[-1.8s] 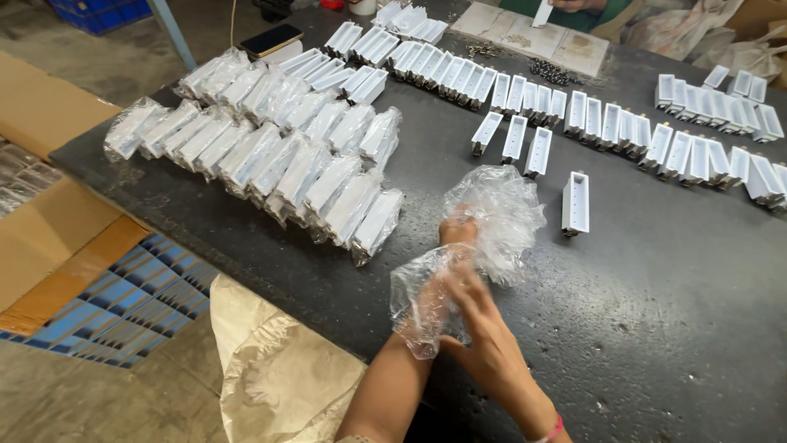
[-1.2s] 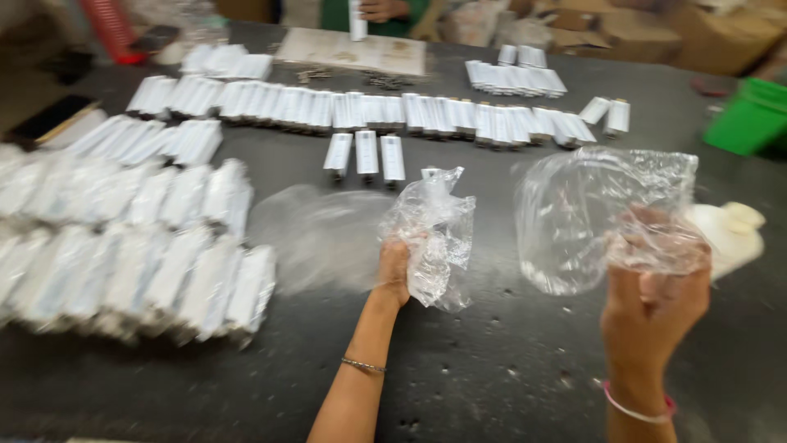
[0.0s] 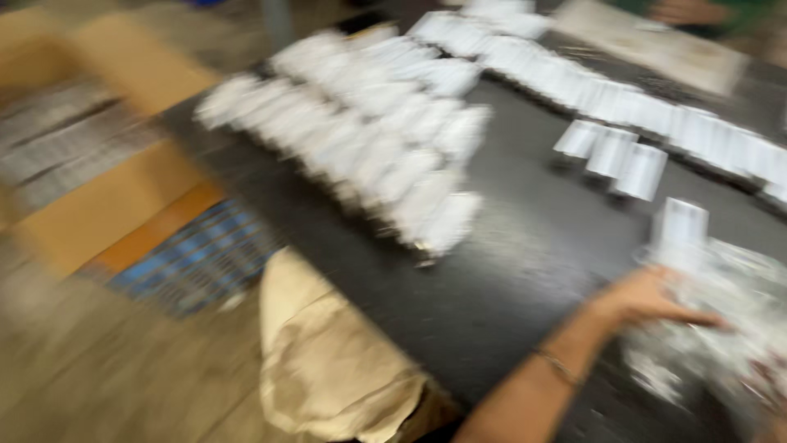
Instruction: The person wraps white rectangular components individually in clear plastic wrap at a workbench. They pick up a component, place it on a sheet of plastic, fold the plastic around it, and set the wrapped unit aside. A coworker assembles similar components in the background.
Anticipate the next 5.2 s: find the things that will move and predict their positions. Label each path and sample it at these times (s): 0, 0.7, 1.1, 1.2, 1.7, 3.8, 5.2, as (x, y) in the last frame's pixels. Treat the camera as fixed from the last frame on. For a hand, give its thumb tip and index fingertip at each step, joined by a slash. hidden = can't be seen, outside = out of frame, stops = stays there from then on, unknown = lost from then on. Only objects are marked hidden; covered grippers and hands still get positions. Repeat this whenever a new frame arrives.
bunch of clear plastic bags: (713, 326) (679, 315) (679, 315) (683, 319) outside (742, 353) (755, 388)
left hand: (737, 327)/(721, 300) (643, 254)/(640, 260) (612, 237)/(621, 247) (610, 232)/(619, 242) (678, 317)/(665, 334) (674, 332)/(678, 318) (720, 403)/(721, 346)
right hand: outside outside (670, 382)/(705, 361) (646, 384)/(704, 360) outside (779, 384)/(773, 385) outside

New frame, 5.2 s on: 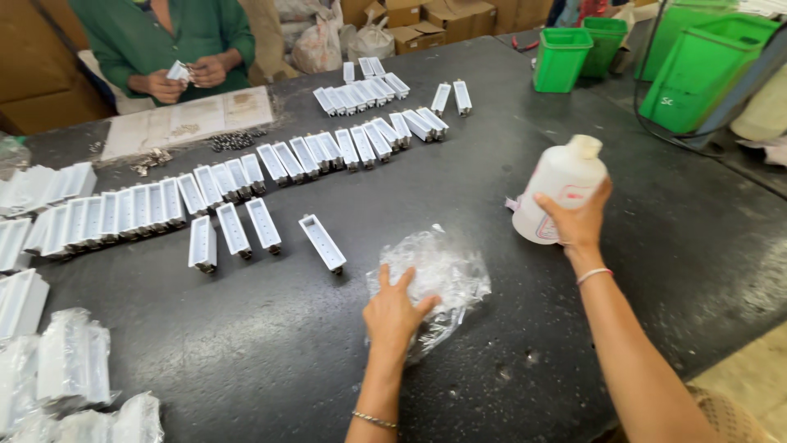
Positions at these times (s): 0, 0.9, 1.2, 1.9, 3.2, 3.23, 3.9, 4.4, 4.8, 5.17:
bunch of clear plastic bags: (433, 281) (499, 259) (505, 260) (509, 249) stops
single clear plastic bag: hidden hidden hidden (462, 315) (345, 297) (343, 294) (370, 278) (328, 286) (304, 301) (255, 304)
white plastic bottle: (559, 191) (540, 205) (541, 202) (536, 200) (558, 200) stops
left hand: (438, 301)/(409, 268) (522, 263)/(480, 228) (512, 259)/(465, 227) (486, 267)/(462, 239) (282, 286)/(302, 276) (280, 285)/(299, 275) (332, 281)/(333, 278) (311, 279)/(307, 273) (320, 305)/(331, 295) (275, 314)/(265, 276)
right hand: (533, 189)/(595, 155) (519, 218)/(568, 188) (519, 219)/(569, 180) (514, 222)/(569, 175) (544, 206)/(559, 195) (528, 209)/(540, 199) (390, 244)/(393, 251) (370, 277)/(364, 270) (349, 314)/(346, 269) (331, 269)/(335, 248)

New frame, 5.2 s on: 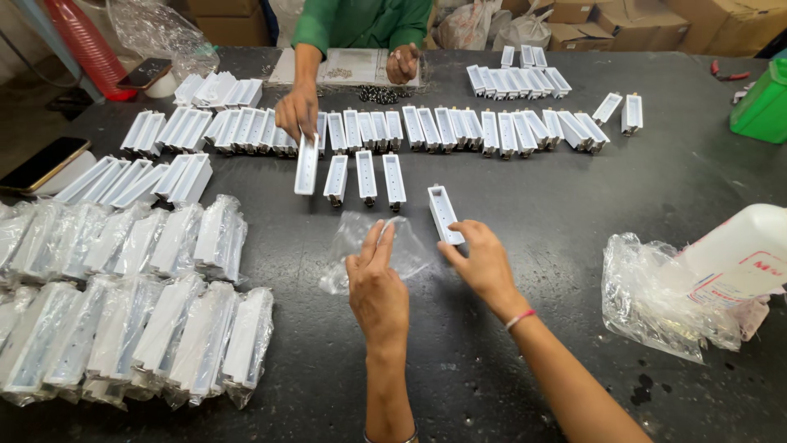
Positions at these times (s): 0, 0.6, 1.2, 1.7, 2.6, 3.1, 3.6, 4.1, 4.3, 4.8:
single clear plastic bag: (373, 252) (383, 259) (451, 270) (450, 271) (462, 272) (468, 272) (462, 271) (485, 285) (485, 309) (491, 323)
white rectangular component: (444, 215) (471, 269) (462, 272) (459, 270) (455, 265) (457, 268) (469, 277) (491, 296) (491, 316) (502, 330)
left hand: (386, 268)/(389, 230) (425, 267)/(429, 231) (505, 300)/(527, 269) (492, 296)/(500, 250) (420, 280)/(428, 244) (465, 296)/(480, 274) (488, 283)/(463, 259) (476, 272)/(450, 252) (492, 282)/(479, 265) (459, 264)/(459, 272)
right hand: (445, 246)/(455, 227) (513, 270)/(495, 269) (493, 297)/(488, 286) (486, 304)/(486, 302) (499, 295)/(489, 288) (513, 288)/(506, 277) (493, 277)/(481, 274) (514, 275)/(498, 260) (504, 291)/(485, 271) (510, 302)/(486, 284)

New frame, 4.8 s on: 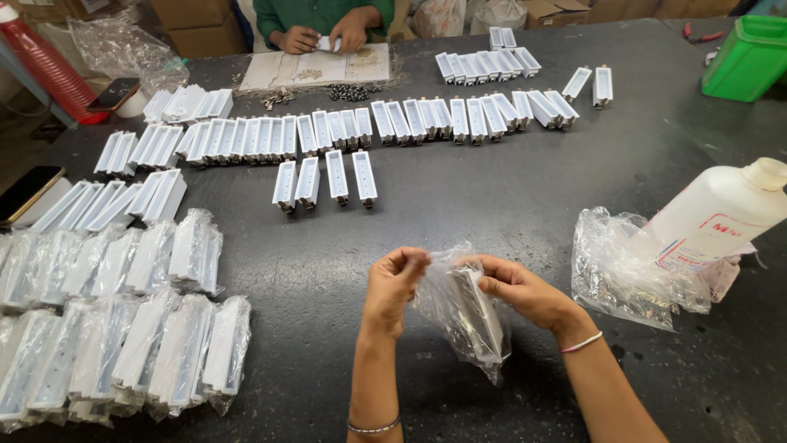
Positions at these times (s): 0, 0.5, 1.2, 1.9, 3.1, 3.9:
single clear plastic bag: (462, 308) (464, 330) (466, 274) (464, 297) (472, 270) (463, 261)
white rectangular component: (475, 314) (475, 331) (471, 287) (462, 304) (462, 277) (457, 273)
left hand: (425, 253)/(428, 261) (442, 273)/(439, 267) (477, 282)/(456, 254) (448, 269)/(437, 243) (489, 275)/(472, 256) (474, 267)/(456, 261)
right hand: (478, 285)/(457, 270) (471, 301)/(450, 286) (489, 258)/(471, 244) (473, 273)/(454, 259) (504, 252)/(499, 245) (488, 261)/(470, 254)

